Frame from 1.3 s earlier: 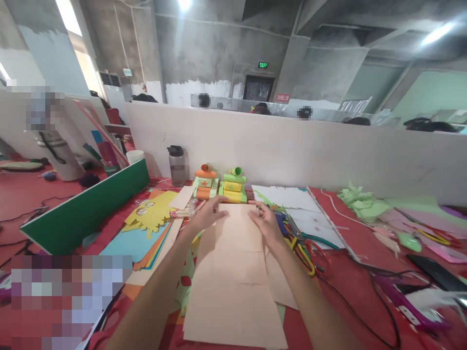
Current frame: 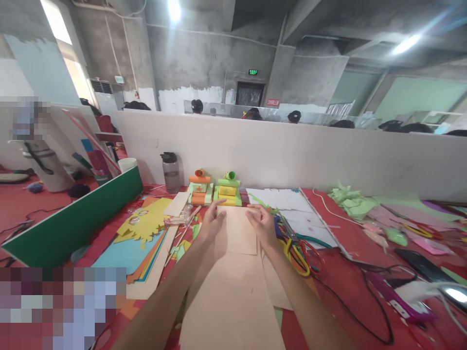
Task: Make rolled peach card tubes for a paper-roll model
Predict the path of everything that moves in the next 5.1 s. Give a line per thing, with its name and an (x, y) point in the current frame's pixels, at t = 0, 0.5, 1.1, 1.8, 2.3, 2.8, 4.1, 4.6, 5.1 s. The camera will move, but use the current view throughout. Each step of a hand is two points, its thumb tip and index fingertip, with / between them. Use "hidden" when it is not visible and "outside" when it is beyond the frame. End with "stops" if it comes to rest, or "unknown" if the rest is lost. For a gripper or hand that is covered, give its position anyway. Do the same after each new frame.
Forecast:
peach card sheets: (238, 237) (238, 238) (238, 235) (235, 245) (232, 244) (232, 238) (240, 247) (233, 258) (233, 263)
light green pen: hidden hidden hidden hidden hidden hidden hidden (215, 220) (216, 232)
left hand: (228, 210)/(226, 202) (228, 214)/(226, 200) (229, 214)/(229, 201) (229, 214)/(230, 209) (226, 212)/(228, 207) (219, 204)/(217, 197) unknown

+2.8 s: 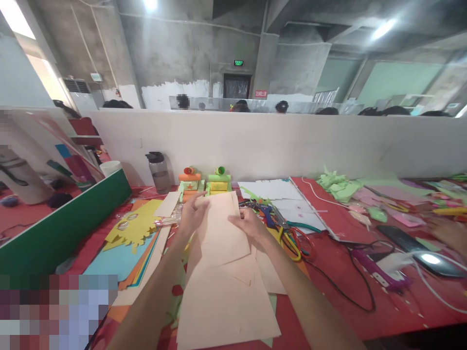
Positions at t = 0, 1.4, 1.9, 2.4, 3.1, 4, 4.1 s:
peach card sheets: (223, 233) (233, 240) (227, 252) (227, 257) stops
light green pen: hidden hidden (207, 216) (210, 228) (218, 220) (234, 201) (233, 201)

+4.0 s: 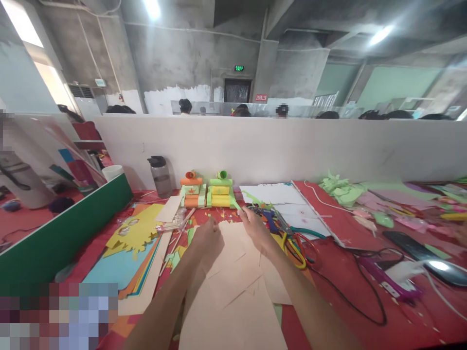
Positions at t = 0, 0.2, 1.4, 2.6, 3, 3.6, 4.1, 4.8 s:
peach card sheets: (231, 264) (231, 264) (231, 264) (231, 259) (228, 258) (223, 243) (220, 243) (221, 253)
light green pen: (236, 205) (236, 205) (239, 203) (238, 218) (234, 220) (248, 212) (245, 214) (242, 216)
right hand: (239, 209)/(238, 214) (238, 211)/(237, 216) (240, 209)/(238, 205) (228, 223)/(232, 219) (230, 227)/(233, 223) (239, 213)/(245, 212) (234, 216)/(242, 213) (234, 217)/(231, 215)

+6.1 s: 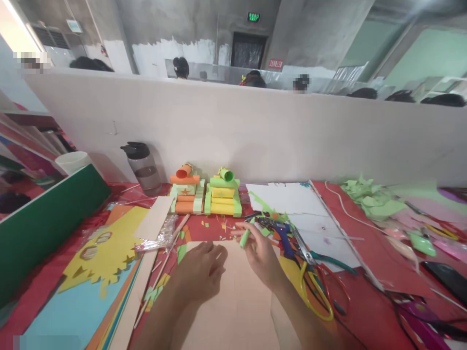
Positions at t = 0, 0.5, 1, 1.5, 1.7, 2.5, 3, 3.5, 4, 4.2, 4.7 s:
peach card sheets: (235, 290) (232, 280) (231, 272) (238, 285) (236, 292) (224, 289) (213, 285) (213, 283) (214, 284) (213, 288) (215, 292)
light green pen: (245, 236) (230, 245) (230, 244) (236, 254) (224, 260) (229, 255) (234, 252) (233, 251) (235, 248) (237, 246) (253, 240)
left hand: (219, 268)/(222, 261) (225, 267)/(224, 258) (224, 252)/(226, 257) (224, 256)/(225, 243) (225, 259)/(226, 248) (221, 255)/(223, 253) (189, 250)/(193, 240) (186, 250)/(189, 242) (189, 248)/(189, 248) (190, 249)/(191, 245) (191, 248)/(193, 247)
right hand: (241, 240)/(235, 223) (236, 260)/(220, 235) (233, 250)/(222, 241) (237, 251)/(226, 235) (231, 256)/(221, 244) (229, 254)/(221, 245) (226, 258)/(221, 243) (226, 255)/(221, 243) (224, 255)/(223, 241) (225, 255)/(226, 238) (245, 239)/(243, 237)

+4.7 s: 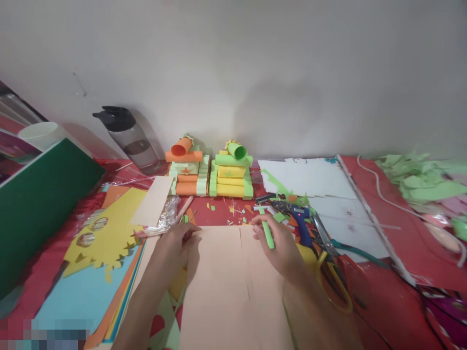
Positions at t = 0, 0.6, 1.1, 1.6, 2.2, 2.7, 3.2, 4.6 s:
peach card sheets: (223, 284) (228, 283) (228, 282) (225, 285) (229, 288) (229, 291) (229, 284) (227, 289)
light green pen: (266, 229) (258, 234) (262, 239) (265, 237) (265, 240) (262, 241) (268, 239) (255, 242)
left hand: (195, 236)/(198, 234) (205, 239)/(206, 230) (206, 237)/(210, 227) (213, 231)/(208, 210) (217, 235)/(217, 226) (218, 234)/(218, 232) unknown
right hand: (257, 227)/(254, 224) (247, 236)/(245, 221) (247, 234)/(245, 226) (248, 232)/(248, 226) (250, 234)/(246, 227) (246, 238)/(240, 229) (250, 231)/(246, 227) (242, 238)/(236, 232)

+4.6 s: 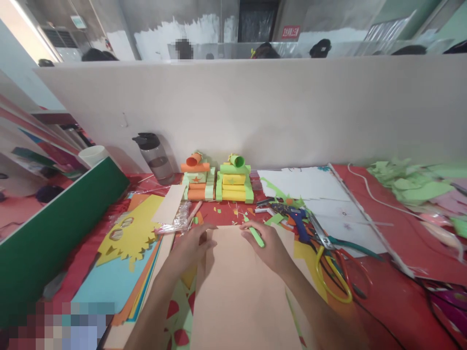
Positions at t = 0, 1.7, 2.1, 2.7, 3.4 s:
peach card sheets: (233, 277) (231, 267) (233, 267) (232, 268) (238, 263)
light green pen: (256, 235) (261, 231) (260, 231) (258, 233) (269, 226)
right hand: (244, 231)/(240, 227) (246, 226)/(243, 220) (245, 226)/(241, 222) (242, 228)/(239, 225) (254, 220)/(251, 215)

